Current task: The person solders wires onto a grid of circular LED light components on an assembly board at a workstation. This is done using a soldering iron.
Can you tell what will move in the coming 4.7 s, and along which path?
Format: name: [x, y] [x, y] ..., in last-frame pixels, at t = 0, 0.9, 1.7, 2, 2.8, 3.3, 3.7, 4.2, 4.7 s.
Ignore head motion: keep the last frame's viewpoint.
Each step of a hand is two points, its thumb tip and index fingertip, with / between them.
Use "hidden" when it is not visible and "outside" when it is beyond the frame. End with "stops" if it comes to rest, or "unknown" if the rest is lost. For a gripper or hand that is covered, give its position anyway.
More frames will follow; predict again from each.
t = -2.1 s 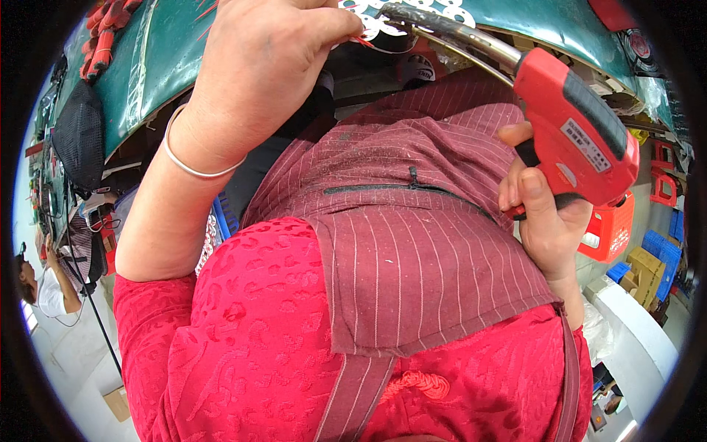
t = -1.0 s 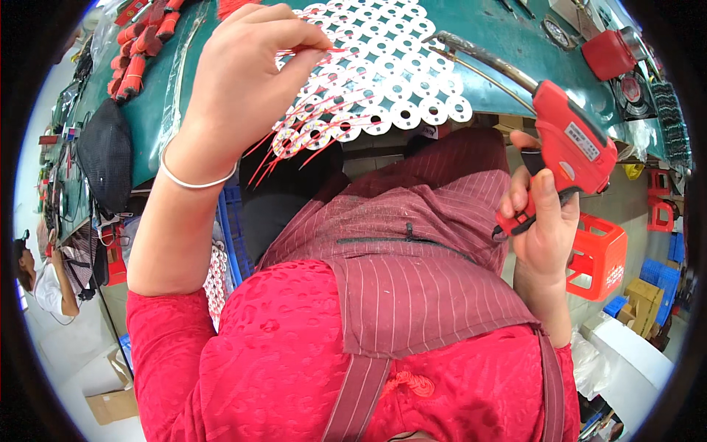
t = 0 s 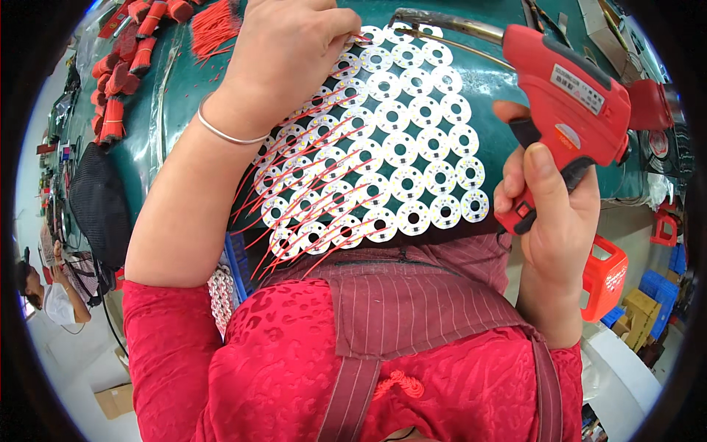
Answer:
red soldering gun: [563, 97] [523, 75] [553, 83] [563, 99] [556, 101] [552, 96] [546, 94] [539, 92] [533, 94]
small bunch of thin red wires: [358, 38] [358, 38] [361, 36] [370, 31] [369, 44] stops
left hand: [347, 32]/[349, 34] [349, 38]/[343, 41] [350, 35]/[347, 38] [357, 29]/[363, 31] [350, 40]/[361, 44] [344, 39]/[359, 42] [348, 43]/[366, 47] [348, 43]/[363, 46] [345, 44]/[358, 48]
right hand: [543, 141]/[528, 113] [487, 131]/[493, 101] [522, 131]/[515, 97] [533, 140]/[528, 107] [523, 146]/[521, 117] [527, 141]/[518, 105] unknown

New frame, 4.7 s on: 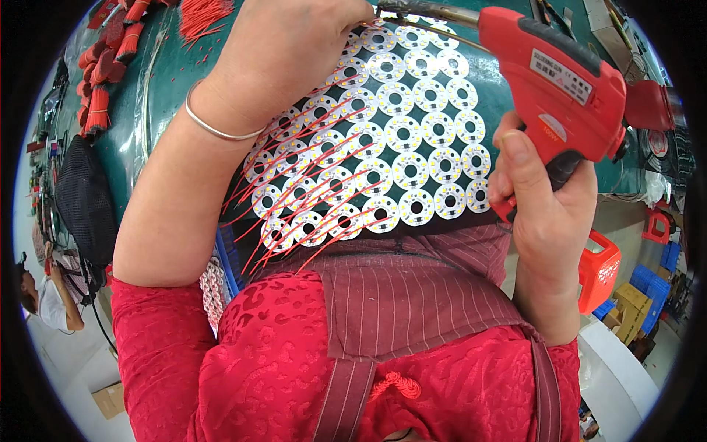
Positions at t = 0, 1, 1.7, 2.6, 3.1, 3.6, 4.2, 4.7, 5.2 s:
red soldering gun: [549, 85] [572, 106] [560, 121] [560, 121] [576, 136] [578, 147] [570, 145] [563, 141] [557, 138]
small bunch of thin red wires: [376, 18] [382, 10] [367, 38] [366, 40] [372, 35] [383, 44] stops
left hand: [348, 22]/[362, 26] [361, 8]/[374, 8] [347, 37]/[359, 40] [350, 38]/[359, 39] [358, 29]/[368, 29] [371, 35]/[371, 43] [363, 38]/[369, 45] [363, 41]/[369, 48] [366, 43]/[369, 47]
right hand: [516, 138]/[508, 114] [534, 152]/[530, 114] [521, 173]/[514, 143] [519, 164]/[510, 138] [533, 175]/[530, 135] [539, 186]/[536, 142] [532, 188]/[525, 151] [522, 183]/[519, 150] [511, 187]/[514, 158]

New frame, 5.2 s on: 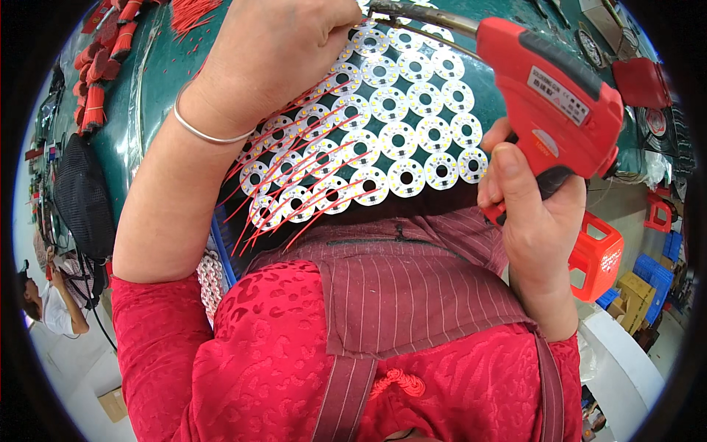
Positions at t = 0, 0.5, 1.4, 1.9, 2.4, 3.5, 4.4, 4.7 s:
red soldering gun: [545, 98] [561, 107] [564, 134] [551, 134] [542, 132] [570, 155] [564, 151] [559, 154]
small bunch of thin red wires: [358, 25] [358, 23] hidden hidden hidden [322, 21] hidden hidden
left hand: [345, 21]/[348, 25] [344, 20]/[350, 25] [349, 31]/[346, 37] [349, 36]/[343, 40] unknown
right hand: [500, 151]/[502, 122] [523, 152]/[516, 114] [522, 177]/[515, 139] [502, 185]/[504, 153] [494, 183]/[498, 148] [530, 199]/[526, 160] [525, 192]/[517, 157] [515, 197]/[515, 161]

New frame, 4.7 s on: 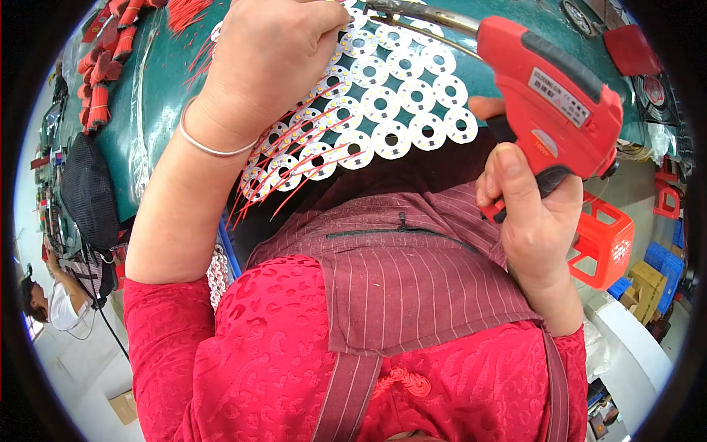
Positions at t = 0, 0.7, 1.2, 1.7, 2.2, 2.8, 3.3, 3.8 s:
red soldering gun: [546, 98] [534, 99] [552, 99] [561, 112] [553, 117] [538, 123] [536, 127] [553, 119]
small bunch of thin red wires: hidden hidden hidden [329, 20] [333, 46] hidden hidden hidden
left hand: [330, 26]/[337, 30] [334, 25]/[342, 26] [330, 31]/[338, 34] [320, 18]/[335, 6] [333, 38]/[343, 33] [329, 42]/[334, 46] [330, 44]/[335, 48] [328, 41]/[327, 46]
right hand: [505, 147]/[501, 112] [490, 152]/[491, 120] [515, 146]/[501, 119] [523, 159]/[511, 125] [516, 162]/[505, 130] [489, 174]/[492, 136] [484, 181]/[485, 150] [507, 168]/[502, 129]

